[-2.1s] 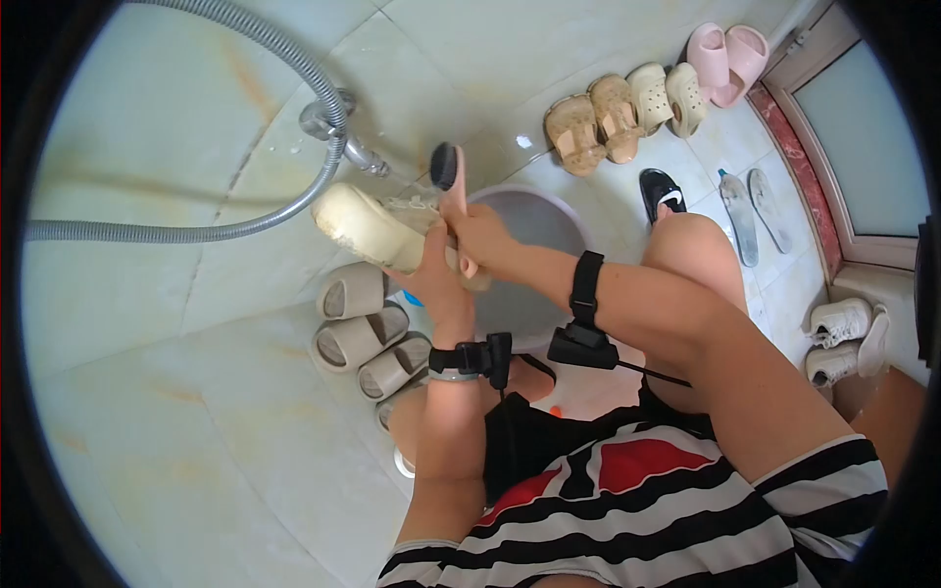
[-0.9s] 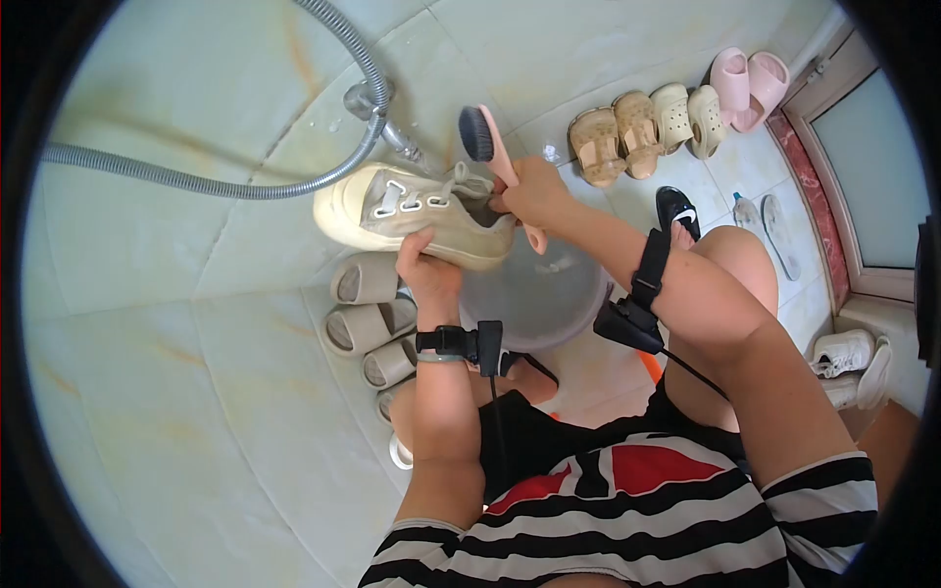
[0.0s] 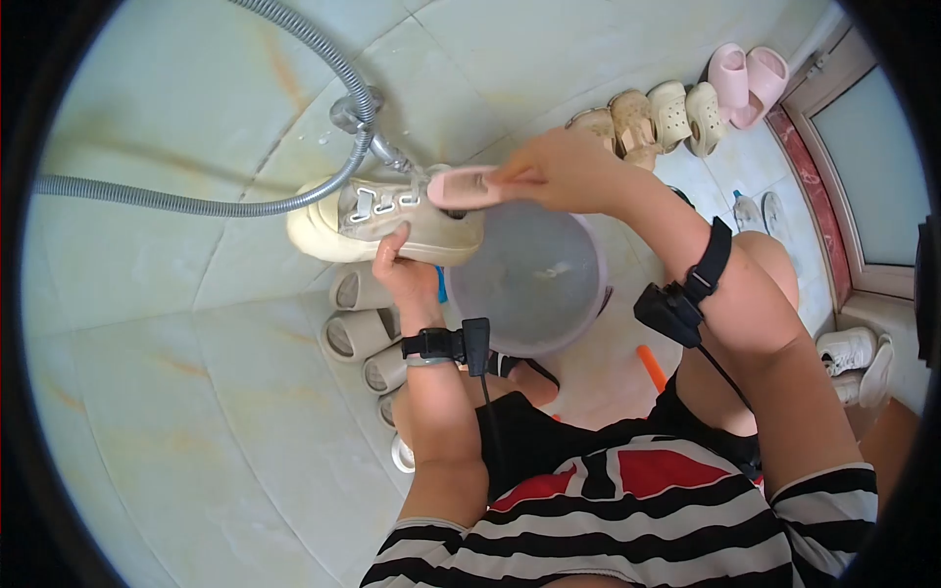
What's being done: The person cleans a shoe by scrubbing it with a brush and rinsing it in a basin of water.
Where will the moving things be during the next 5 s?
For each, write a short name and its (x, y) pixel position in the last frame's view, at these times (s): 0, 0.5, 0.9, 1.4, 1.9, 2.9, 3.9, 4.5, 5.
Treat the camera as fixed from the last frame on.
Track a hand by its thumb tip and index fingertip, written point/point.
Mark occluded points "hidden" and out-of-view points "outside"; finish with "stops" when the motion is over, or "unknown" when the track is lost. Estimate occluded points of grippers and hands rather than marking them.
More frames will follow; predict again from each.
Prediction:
cream lace-up sneaker: (388, 220) (400, 217) (433, 213) (432, 212) (421, 223) (422, 228) (468, 225) (458, 222) (479, 254)
pink scrubbing brush: (493, 184) (482, 178) (463, 184) (462, 200) (517, 221) (522, 265) (545, 228) (484, 175) (467, 250)
left hand: (396, 222)/(394, 202) (382, 219)/(393, 197) (430, 210)/(458, 190) (439, 208)/(444, 193) (409, 225)/(415, 207) (409, 217)/(411, 207) (469, 223)/(444, 201) (480, 234)/(425, 224) (476, 249)/(458, 225)
right hand: (508, 174)/(507, 168) (492, 180)/(486, 175) (457, 189)/(459, 204) (456, 199)/(458, 191) (530, 223)/(526, 210) (501, 263)/(510, 270) (507, 213)/(508, 223) (500, 193)/(481, 168) (491, 242)/(457, 220)

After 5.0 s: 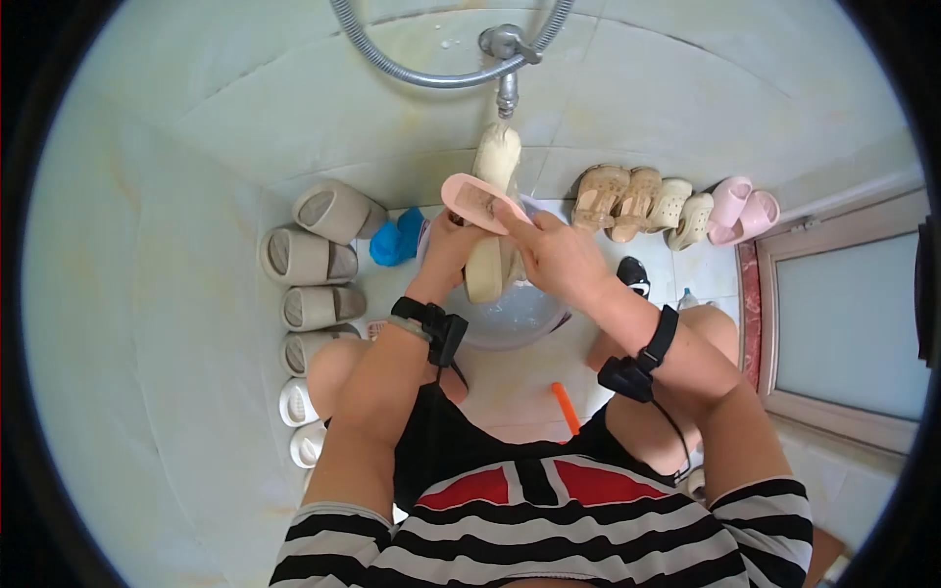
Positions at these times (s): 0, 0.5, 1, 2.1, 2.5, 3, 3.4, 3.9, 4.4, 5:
cream lace-up sneaker: (494, 231) (495, 214) (494, 212) (471, 181) (469, 181) (450, 174) (467, 178) (471, 190) (475, 203) (459, 198)
pink scrubbing brush: (504, 219) (558, 159) (552, 169) (558, 167) (531, 153) (573, 174) (582, 229) (574, 242) (551, 280) (551, 280)
left hand: (501, 224)/(483, 196) (498, 231)/(475, 192) (465, 184)/(490, 181) (446, 192)/(465, 168) (430, 164)/(457, 156) (415, 186)/(417, 161) (421, 181)/(429, 163) unknown
right hand: (530, 223)/(511, 189) (557, 166)/(553, 142) (545, 169)/(536, 150) (520, 168)/(514, 165) (509, 168)/(514, 149) (563, 189)/(570, 173) (594, 242)/(580, 217) (579, 264)/(580, 234) (510, 199)/(525, 142) (490, 179)/(483, 198)

